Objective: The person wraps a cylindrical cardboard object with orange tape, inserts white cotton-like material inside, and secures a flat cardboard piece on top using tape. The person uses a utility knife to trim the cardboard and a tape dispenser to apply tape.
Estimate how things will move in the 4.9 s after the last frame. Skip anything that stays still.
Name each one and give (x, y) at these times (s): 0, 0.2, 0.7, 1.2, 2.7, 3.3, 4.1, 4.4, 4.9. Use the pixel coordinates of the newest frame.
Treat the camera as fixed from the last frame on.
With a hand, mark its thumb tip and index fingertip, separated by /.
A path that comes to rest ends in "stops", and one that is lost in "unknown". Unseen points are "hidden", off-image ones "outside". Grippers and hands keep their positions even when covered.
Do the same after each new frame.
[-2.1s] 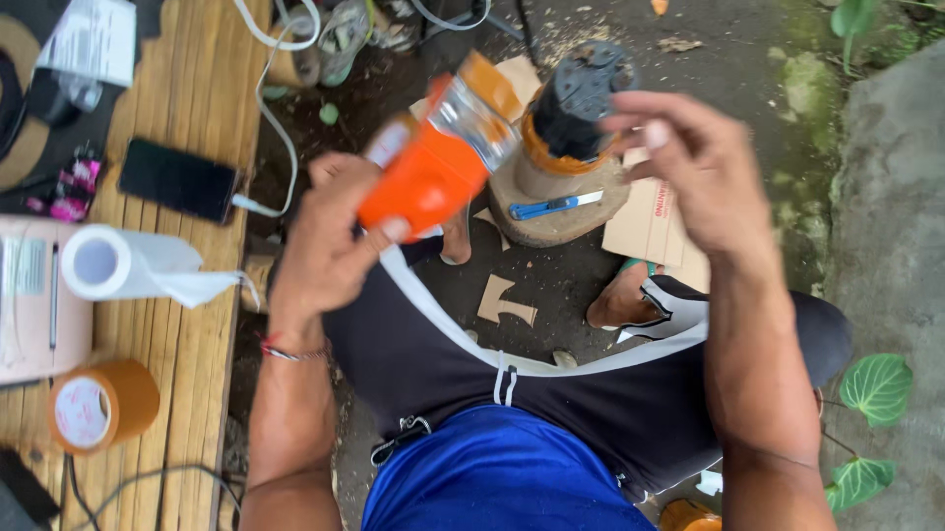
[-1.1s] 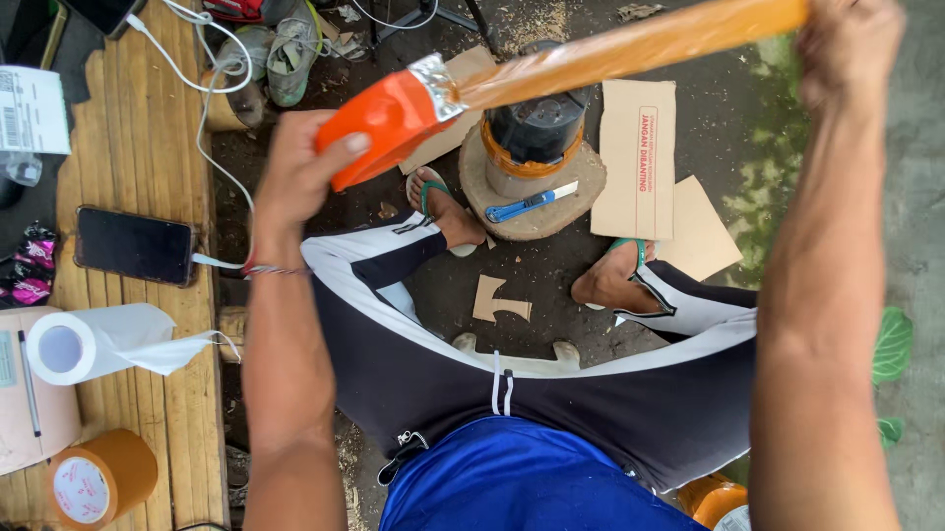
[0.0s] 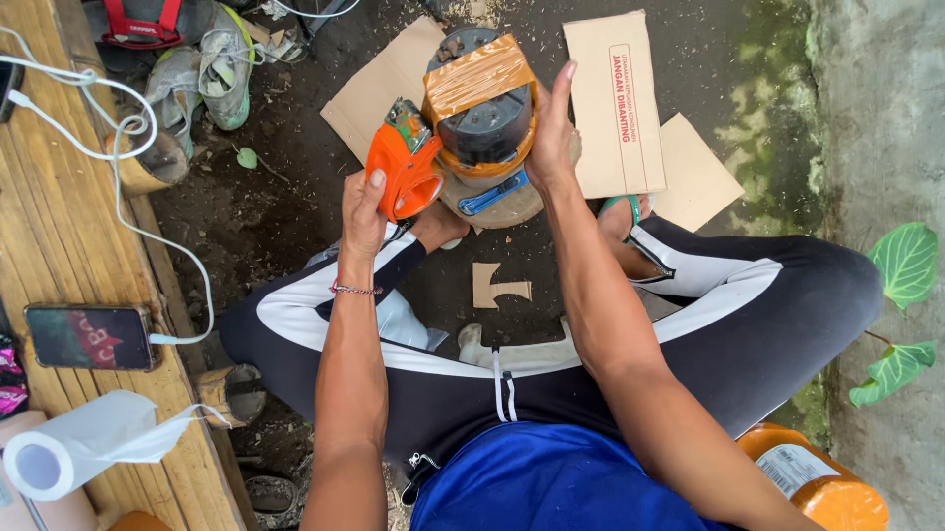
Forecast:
orange tape dispenser: (403, 162) (404, 169) (375, 236) (388, 216) (426, 21) (322, 48) (288, 202) (273, 185) (400, 167)
taped cardboard cylinder with black pot base: (483, 106) (474, 123) (267, 222) (432, 128) (477, 122) (476, 113) stops
left hand: (379, 162)/(409, 171) (379, 171)/(408, 179) (376, 232)/(376, 239) (394, 214)/(377, 229) outside (314, 111)/(324, 71) (229, 266)/(255, 227) (240, 209)/(258, 212) (372, 156)/(397, 181)
right hand: (572, 59)/(502, 53) (532, 92)/(527, 83) (385, 191)/(352, 133) (442, 230)/(414, 181) (567, 114)/(537, 69) (588, 53)/(571, 28) unknown

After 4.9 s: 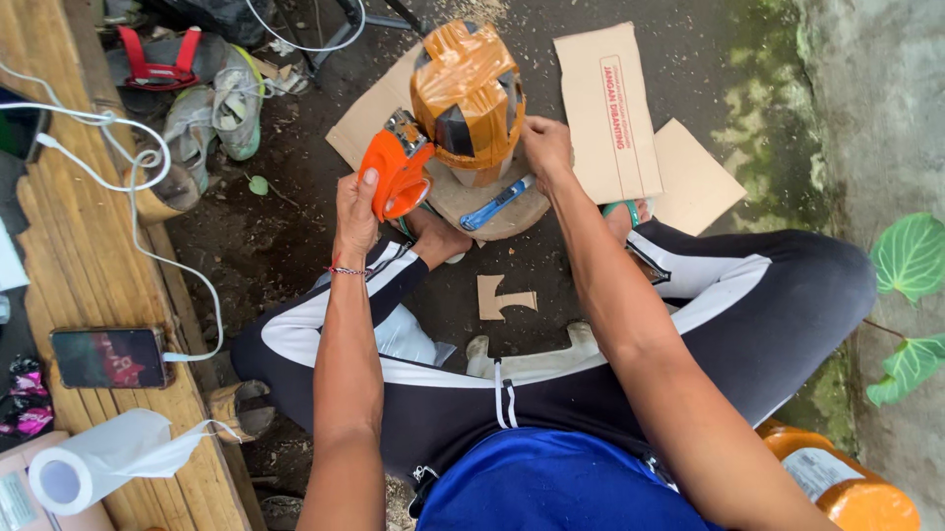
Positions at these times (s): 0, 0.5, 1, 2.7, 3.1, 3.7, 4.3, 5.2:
orange tape dispenser: (397, 167) (393, 164) (381, 181) hidden (236, 60) (317, 146) (354, 189) (439, 184)
taped cardboard cylinder with black pot base: (468, 103) (460, 96) (412, 74) (471, 86) (397, 118) (430, 135) (442, 142) (465, 153)
right hand: (508, 102)/(508, 113) (544, 8)/(463, 16) (392, 133)/(377, 80) (417, 160)/(488, 86) (469, 170)/(449, 59) (471, 189)/(467, 85) (495, 174)/(549, 121) (578, 191)/(592, 185)

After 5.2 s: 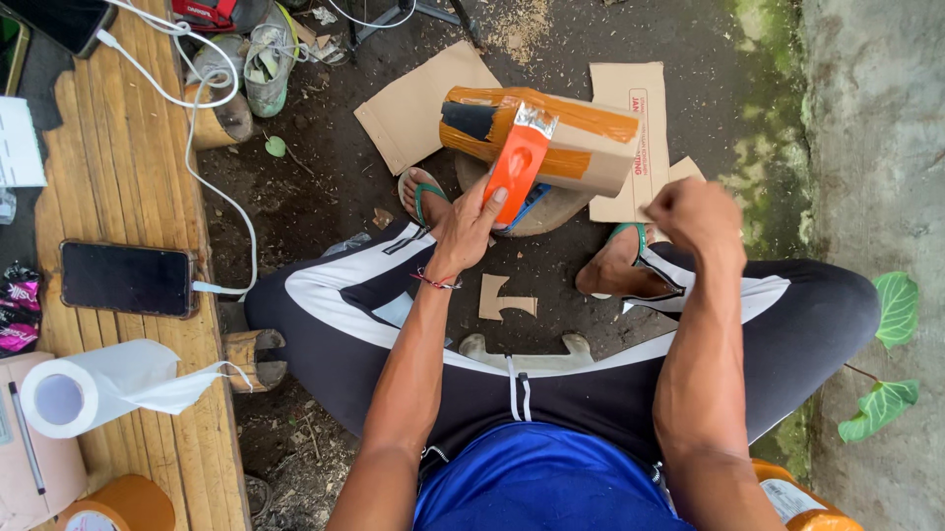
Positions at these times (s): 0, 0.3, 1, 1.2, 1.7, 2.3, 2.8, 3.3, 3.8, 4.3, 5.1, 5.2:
orange tape dispenser: (517, 165) (524, 173) (507, 146) (502, 146) (502, 149) (490, 143) (459, 134) (461, 119) (479, 150) (497, 144) (513, 111) (516, 108)
taped cardboard cylinder with black pot base: (549, 140) (546, 114) (538, 121) (538, 121) (538, 121) (538, 121) (538, 121) (527, 128) (536, 127) (545, 120) (561, 103) (559, 97)
left hand: (501, 189)/(504, 174) (506, 195)/(510, 183) (488, 172)/(495, 153) (485, 172)/(491, 161) (482, 172)/(490, 165) (465, 158)/(479, 159) (437, 122)/(434, 145) (445, 104)/(424, 130) (462, 146)/(463, 169) (483, 148)/(478, 169) (503, 105)/(495, 139) (503, 99)/(497, 130)
right hand: (636, 197)/(647, 195) (573, 55)/(558, 48) (531, 81)/(522, 102) (544, 73)/(528, 101) (533, 77)/(527, 101) (536, 88)/(526, 97) (574, 83)/(550, 101) (556, 101)/(558, 98) (541, 110)/(542, 100) (524, 189)/(554, 91) (529, 169)/(557, 44) (531, 162)/(557, 48)

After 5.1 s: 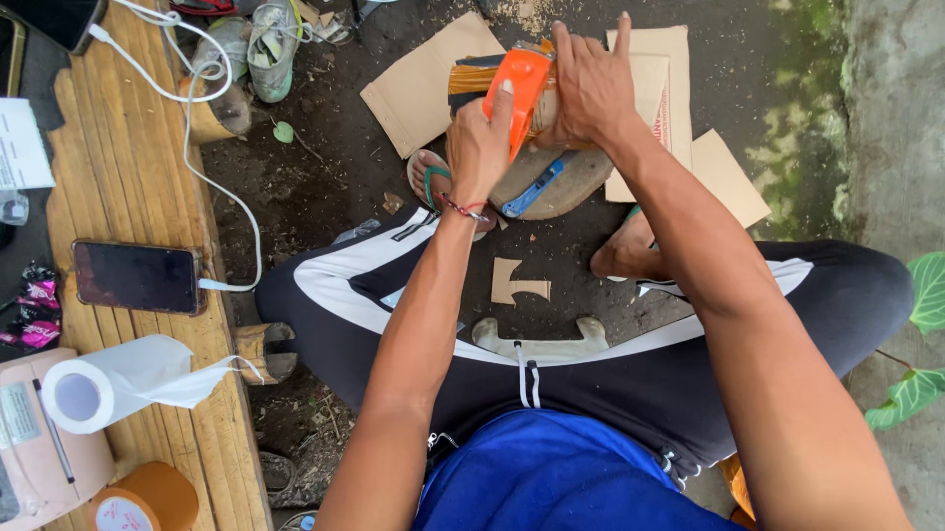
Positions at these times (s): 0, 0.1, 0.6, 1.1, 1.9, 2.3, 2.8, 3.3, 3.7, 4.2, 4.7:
orange tape dispenser: (517, 96) (519, 93) (499, 175) (525, 104) (517, 143) (533, 82) (513, 207) (519, 240) (468, 263) (416, 239) (459, 219)
taped cardboard cylinder with black pot base: (558, 97) (557, 91) (540, 141) (558, 140) (548, 148) (570, 109) (557, 120) (551, 131) (543, 121) (514, 128) (502, 104)
left hand: (505, 90)/(499, 125) (505, 84)/(500, 116) (486, 179)/(487, 191) (511, 88)/(499, 128) (508, 148)/(504, 170) (531, 56)/(517, 103) (504, 217)/(503, 235) (492, 222)/(509, 243) (436, 260)/(464, 260) (387, 253)/(416, 241) (442, 247)/(459, 231)
right hand: (535, 155)/(564, 20) (537, 148)/(564, 23) (542, 166)/(562, 90) (536, 187)/(560, 77) (549, 178)/(571, 87) (539, 158)/(566, 38) (551, 159)/(543, 46) (523, 185)/(500, 83) (516, 122)/(559, 37) (553, 150)/(534, 45) (561, 163)/(570, 67)

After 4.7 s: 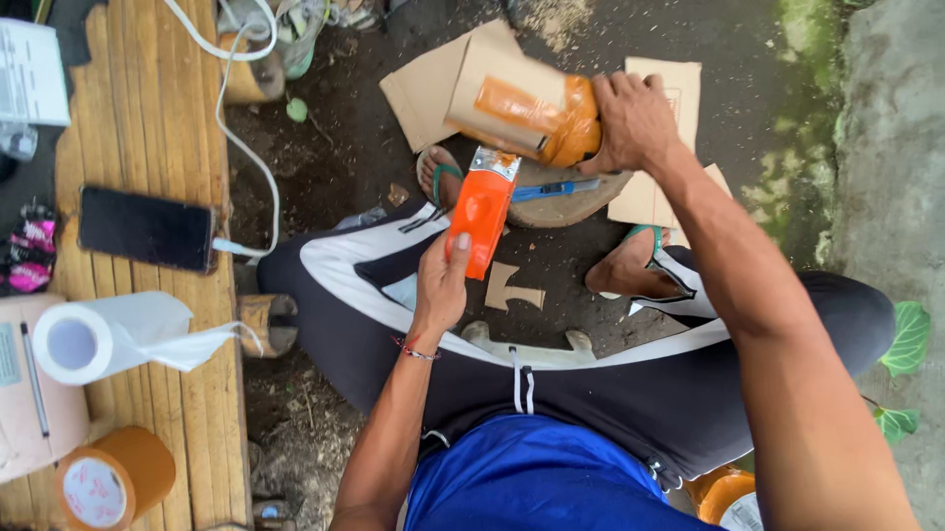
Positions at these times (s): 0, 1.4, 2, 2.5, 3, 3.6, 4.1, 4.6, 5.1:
orange tape dispenser: (483, 212) (522, 201) (504, 221) (499, 213) (522, 217) (543, 228) (545, 231) (534, 201) (539, 194)
taped cardboard cylinder with black pot base: (534, 109) (532, 132) (535, 142) (536, 141) (544, 141) (550, 133) (550, 133) (539, 132) (536, 127)
left hand: (465, 236)/(479, 225) (499, 206)/(507, 216) (467, 209)/(499, 201) (462, 212)/(493, 206) (490, 228)/(509, 226) (533, 249)/(512, 243) (540, 247)/(527, 250) (530, 211)/(522, 221) (532, 203)/(521, 216)
right hand: (579, 174)/(600, 84) (560, 205)/(598, 126) (584, 194)/(599, 133) (575, 222)/(617, 125) (599, 172)/(614, 135) (601, 162)/(566, 183) (615, 105)/(610, 115) (579, 96)/(572, 100) (580, 86)/(578, 109)

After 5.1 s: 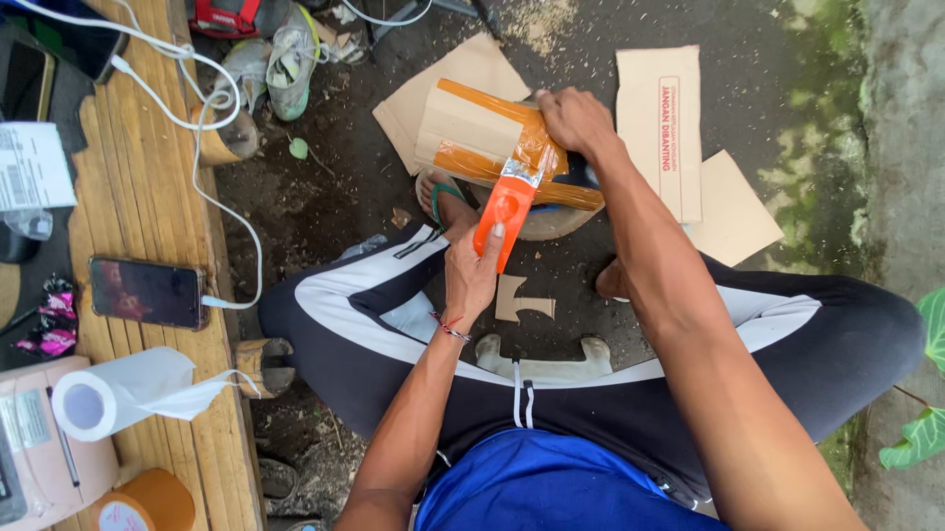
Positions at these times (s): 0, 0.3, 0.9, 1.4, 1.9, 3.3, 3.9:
orange tape dispenser: (506, 214) (528, 169) (508, 196) (501, 204) (532, 152) (536, 153) (482, 207)
taped cardboard cylinder with black pot base: (505, 143) (502, 120) (501, 149) (513, 117) (499, 115) (503, 108) (519, 105)
left hand: (497, 226)/(494, 237) (515, 184)/(514, 200) (503, 199)/(498, 222) (499, 202)/(491, 224) (529, 155)/(517, 181) (530, 155)/(521, 182) (481, 210)/(468, 234)
right hand: (540, 98)/(546, 118) (544, 201)/(577, 100) (548, 203)/(562, 117) (559, 199)/(582, 105) (556, 202)/(583, 96) (540, 200)/(577, 89) (553, 179)/(577, 82)

